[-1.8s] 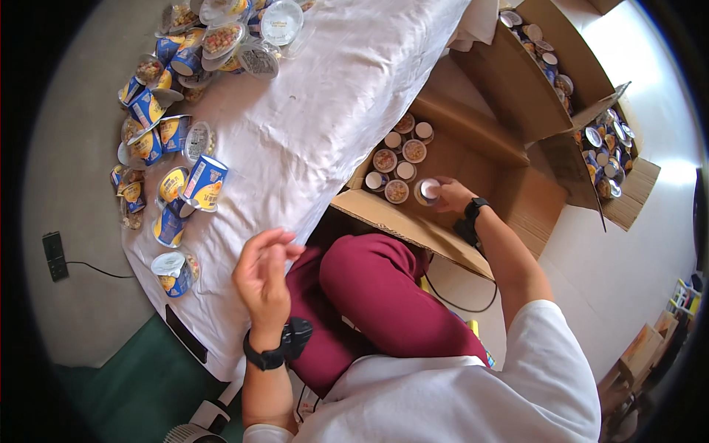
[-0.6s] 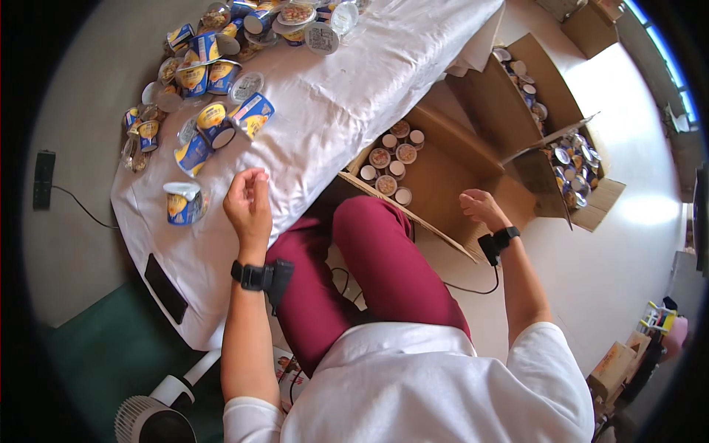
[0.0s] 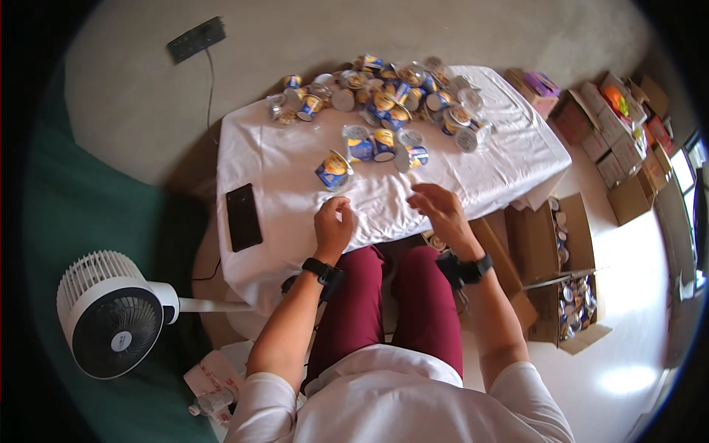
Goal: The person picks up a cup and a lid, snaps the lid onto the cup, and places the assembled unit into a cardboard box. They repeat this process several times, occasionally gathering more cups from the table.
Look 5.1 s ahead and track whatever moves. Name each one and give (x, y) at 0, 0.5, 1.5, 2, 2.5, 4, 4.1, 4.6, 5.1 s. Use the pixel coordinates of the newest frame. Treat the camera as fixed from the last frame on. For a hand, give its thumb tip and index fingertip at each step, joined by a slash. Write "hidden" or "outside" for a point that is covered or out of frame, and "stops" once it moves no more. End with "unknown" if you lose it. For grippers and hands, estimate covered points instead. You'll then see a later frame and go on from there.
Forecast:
blue and yellow cup: (331, 171) (333, 166) (362, 197) (349, 205) (346, 204) (354, 213) stops
clear lid with toppings: (342, 183) (342, 183) (342, 183) (342, 183) (342, 183) (354, 198) stops
left hand: (346, 202)/(347, 198) (343, 202)/(342, 198) (368, 205)/(357, 184) (356, 219)/(343, 197) (359, 214)/(338, 190) (338, 201)/(333, 186) (337, 201)/(334, 186) stops
right hand: (417, 196)/(413, 189) (327, 179)/(347, 160) (348, 155)/(341, 149) (355, 166)/(350, 163) (359, 196)/(362, 195) (370, 192)/(361, 190) (370, 192)/(361, 190) (368, 201)/(363, 183) (371, 200)/(363, 187)

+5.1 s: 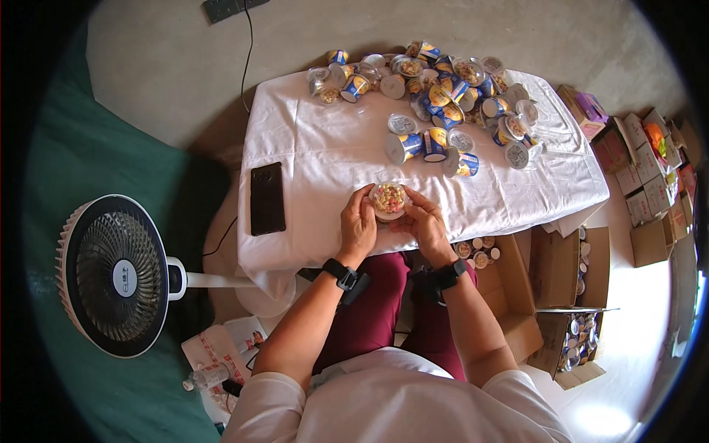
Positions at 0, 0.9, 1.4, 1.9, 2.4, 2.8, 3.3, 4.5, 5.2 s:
blue and yellow cup: (388, 215) (386, 213) (390, 209) (389, 209) (391, 212) (390, 214) (391, 250) (395, 275) (402, 264)
clear lid with toppings: (388, 198) (387, 198) (391, 194) (390, 195) (394, 200) (393, 210) (397, 253) (405, 288) (413, 272)
left hand: (367, 197)/(373, 184) (368, 193)/(373, 185) (373, 194)/(378, 187) (370, 192)/(379, 186) (369, 192)/(380, 187) (366, 190)/(383, 186) (372, 216)/(382, 210) (386, 238)/(394, 229) (380, 238)/(389, 228)
right hand: (407, 203)/(401, 186) (394, 215)/(400, 181) (395, 210)/(407, 180) (407, 202)/(404, 181) (410, 186)/(396, 187) (412, 201)/(400, 187) (412, 224)/(400, 239) (419, 244)/(406, 259) (429, 240)/(408, 252)

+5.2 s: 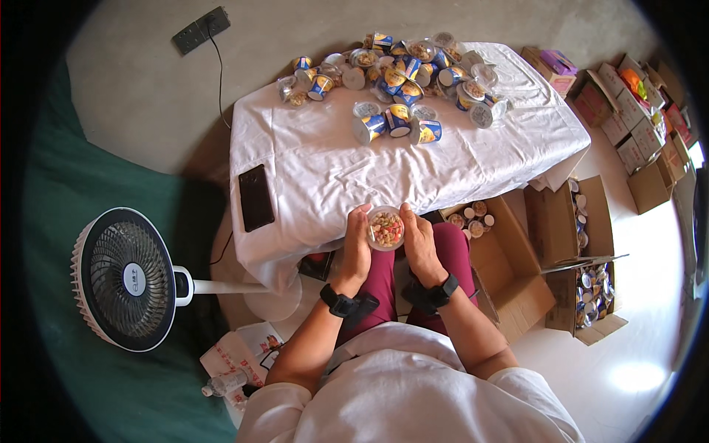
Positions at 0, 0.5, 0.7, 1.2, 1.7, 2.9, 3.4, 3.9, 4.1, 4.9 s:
blue and yellow cup: (384, 233) (387, 229) (383, 231) (377, 229) (384, 228) (387, 232) (387, 231) (397, 217) (393, 222) (418, 238)
clear lid with toppings: (385, 228) (390, 225) (386, 227) (397, 222) (409, 226) (412, 235) (412, 234) (412, 238) (401, 246) (419, 239)
left hand: (358, 211)/(368, 203) (355, 209)/(383, 209) (355, 209)/(384, 208) (362, 212)/(376, 209) (376, 216)/(384, 212) (385, 220)/(389, 212) (383, 219)/(388, 213) (400, 228)/(391, 205) (394, 222)/(384, 207) (403, 214)/(420, 226)
right hand: (404, 204)/(390, 222) (407, 204)/(390, 225) (407, 206)/(392, 211) (388, 231)/(401, 209) (391, 233)/(402, 210) (396, 250)/(409, 210) (395, 250)/(407, 209) (408, 224)/(415, 222) (406, 226)/(410, 226) (438, 217)/(427, 220)

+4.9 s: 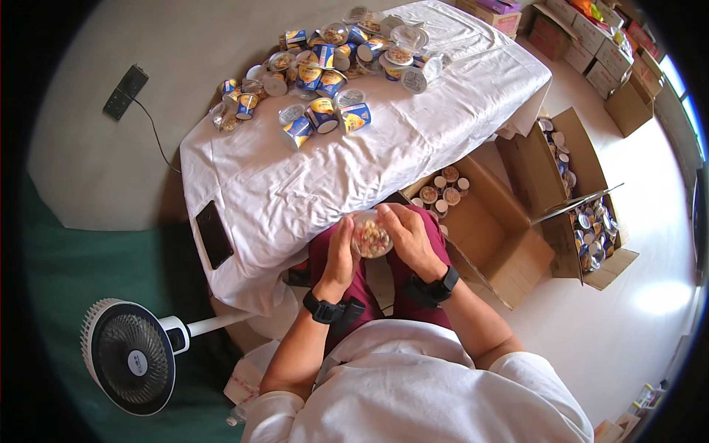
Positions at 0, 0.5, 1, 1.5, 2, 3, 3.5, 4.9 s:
blue and yellow cup: (369, 235) (375, 239) (375, 233) (395, 219) (456, 190) (448, 202) (475, 205) (453, 205)
clear lid with toppings: (370, 235) (376, 238) (378, 232) (417, 220) (463, 181) (451, 195) (475, 202) (454, 203)
left hand: (345, 215)/(371, 219) (352, 213)/(374, 222) (357, 214)/(371, 216) (388, 205)/(391, 204) (442, 202)/(442, 177) (449, 202)/(444, 175) (416, 130)/(416, 128) (387, 142)/(389, 141)
right hand: (380, 209)/(376, 212) (389, 205)/(381, 225) (376, 248)/(385, 201) (401, 228)/(414, 194) (460, 188)/(462, 172) (473, 185)/(451, 184) (480, 198)/(476, 194) (476, 176)/(473, 177)

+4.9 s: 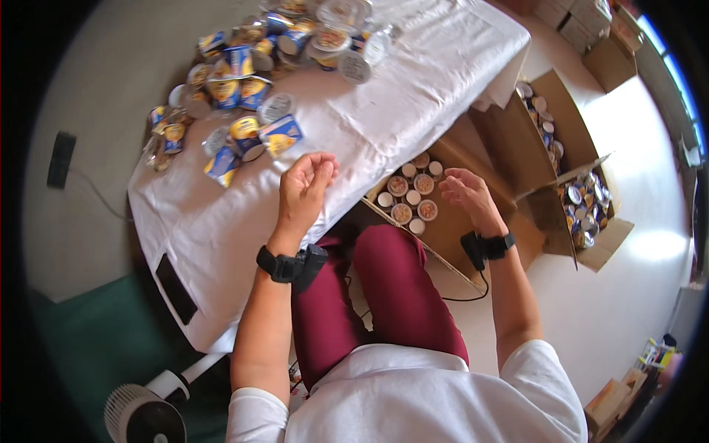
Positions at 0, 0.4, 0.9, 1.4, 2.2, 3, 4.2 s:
blue and yellow cup: (280, 135) (280, 135) (297, 128) (256, 208) (255, 211) (251, 217) (268, 220)
clear lid with toppings: (276, 109) (276, 109) (276, 109) (276, 109) (276, 109) (280, 108) (261, 201)
left hand: (331, 161)/(335, 157) (242, 211)/(252, 210) (247, 219)/(253, 217) (255, 220)/(241, 210) (249, 220)/(239, 212) (253, 225)/(240, 208) (236, 220)/(239, 201)
right hand: (450, 177)/(447, 174) (308, 160)/(311, 144) (289, 128)/(295, 106) (256, 190)/(257, 191) (271, 166)/(273, 168) (283, 130)/(270, 110) (267, 191)/(261, 182)

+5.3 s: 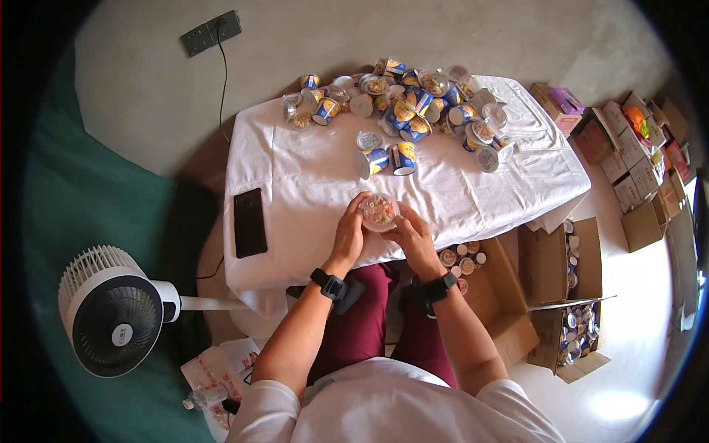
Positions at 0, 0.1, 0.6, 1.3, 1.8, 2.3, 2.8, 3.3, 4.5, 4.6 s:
blue and yellow cup: (379, 219) (384, 221) (384, 256) (384, 265) (377, 265) (390, 274) (399, 282) (401, 277) (404, 285) (401, 290)
clear lid with toppings: (378, 212) (386, 217) (386, 254) (385, 261) (378, 262) (391, 273) (401, 280) (404, 277) (405, 286) (403, 290)
left hand: (359, 205)/(371, 193) (362, 206)/(375, 194) (360, 228)/(384, 226) (359, 238)/(388, 243) (351, 238)/(377, 243) (365, 241)/(378, 244) (382, 245)/(392, 247) (379, 247)/(390, 244) (391, 258)/(394, 251) (395, 259)/(400, 253)
right hand: (398, 212)/(390, 202) (404, 224)/(401, 202) (396, 271)/(408, 224) (397, 277)/(402, 243) (387, 283)/(400, 248) (413, 250)/(398, 267) (423, 250)/(404, 269) (427, 249)/(409, 268) (427, 262)/(409, 273) (426, 263)/(408, 277)

